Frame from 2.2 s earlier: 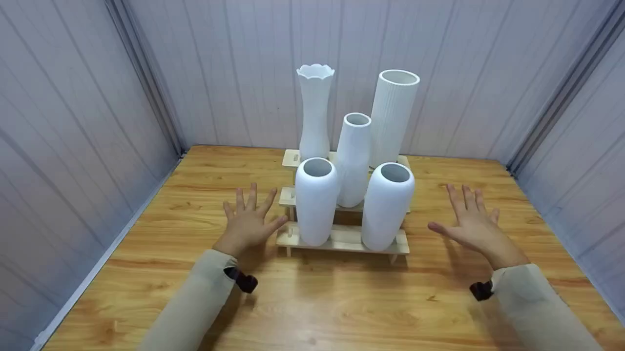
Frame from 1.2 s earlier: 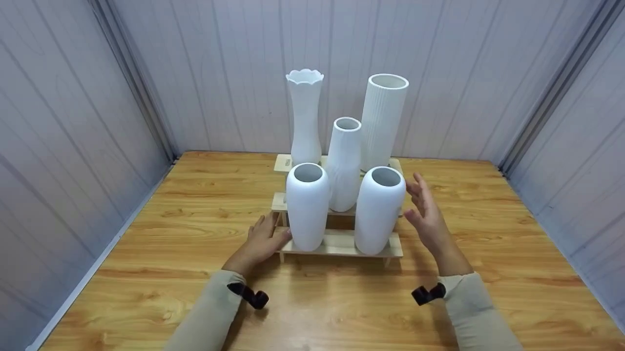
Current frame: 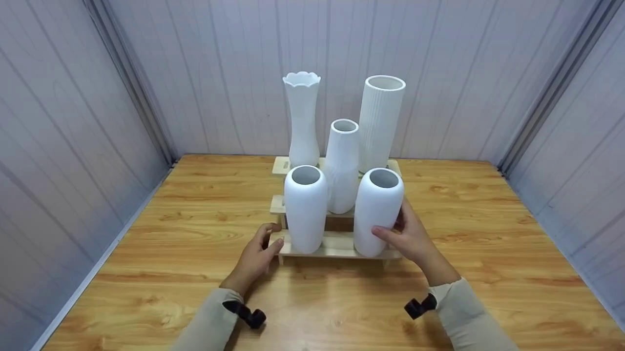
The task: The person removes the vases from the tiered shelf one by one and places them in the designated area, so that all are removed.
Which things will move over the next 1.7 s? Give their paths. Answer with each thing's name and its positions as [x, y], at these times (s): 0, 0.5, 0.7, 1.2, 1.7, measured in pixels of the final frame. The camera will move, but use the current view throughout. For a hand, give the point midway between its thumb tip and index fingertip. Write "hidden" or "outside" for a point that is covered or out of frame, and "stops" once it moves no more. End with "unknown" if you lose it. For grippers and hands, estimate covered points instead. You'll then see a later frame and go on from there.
smooth white oval vase: [377, 213] [377, 212] [379, 212] [388, 213] [398, 215]
right hand: [376, 208] [376, 207] [378, 206] [386, 207] [396, 208]

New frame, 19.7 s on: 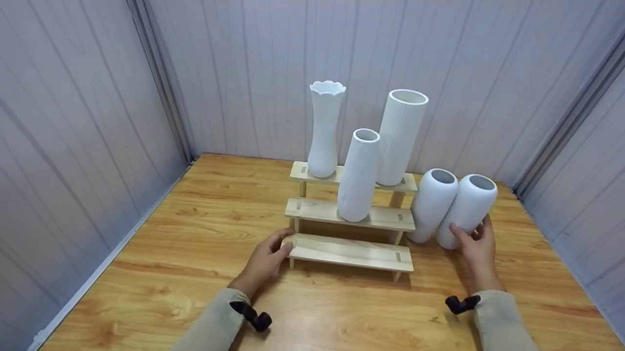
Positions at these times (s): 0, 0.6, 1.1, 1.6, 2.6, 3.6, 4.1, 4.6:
tapered textured white vase: [358, 175] [358, 175] [358, 175] [358, 175] [358, 176] [361, 179] [367, 183] [378, 186]
right hand: [466, 212] [476, 204] [478, 187] [437, 178] [364, 191] [359, 195] [363, 199] [374, 199]

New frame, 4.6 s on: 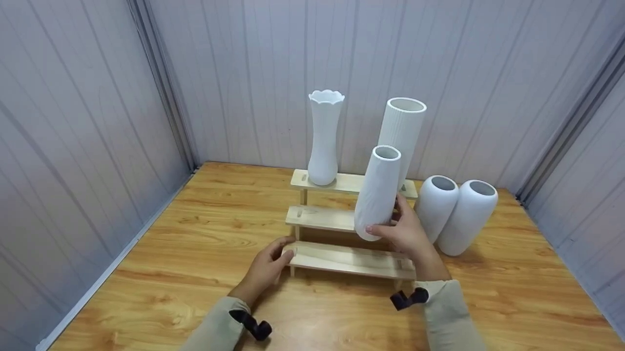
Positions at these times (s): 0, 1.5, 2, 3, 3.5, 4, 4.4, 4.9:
tapered textured white vase: [378, 193] [430, 192] [448, 192] [493, 199] [511, 203] [531, 204] [541, 208] [535, 214]
right hand: [374, 206] [423, 206] [441, 204] [483, 209] [500, 215] [517, 213] [526, 216] [520, 221]

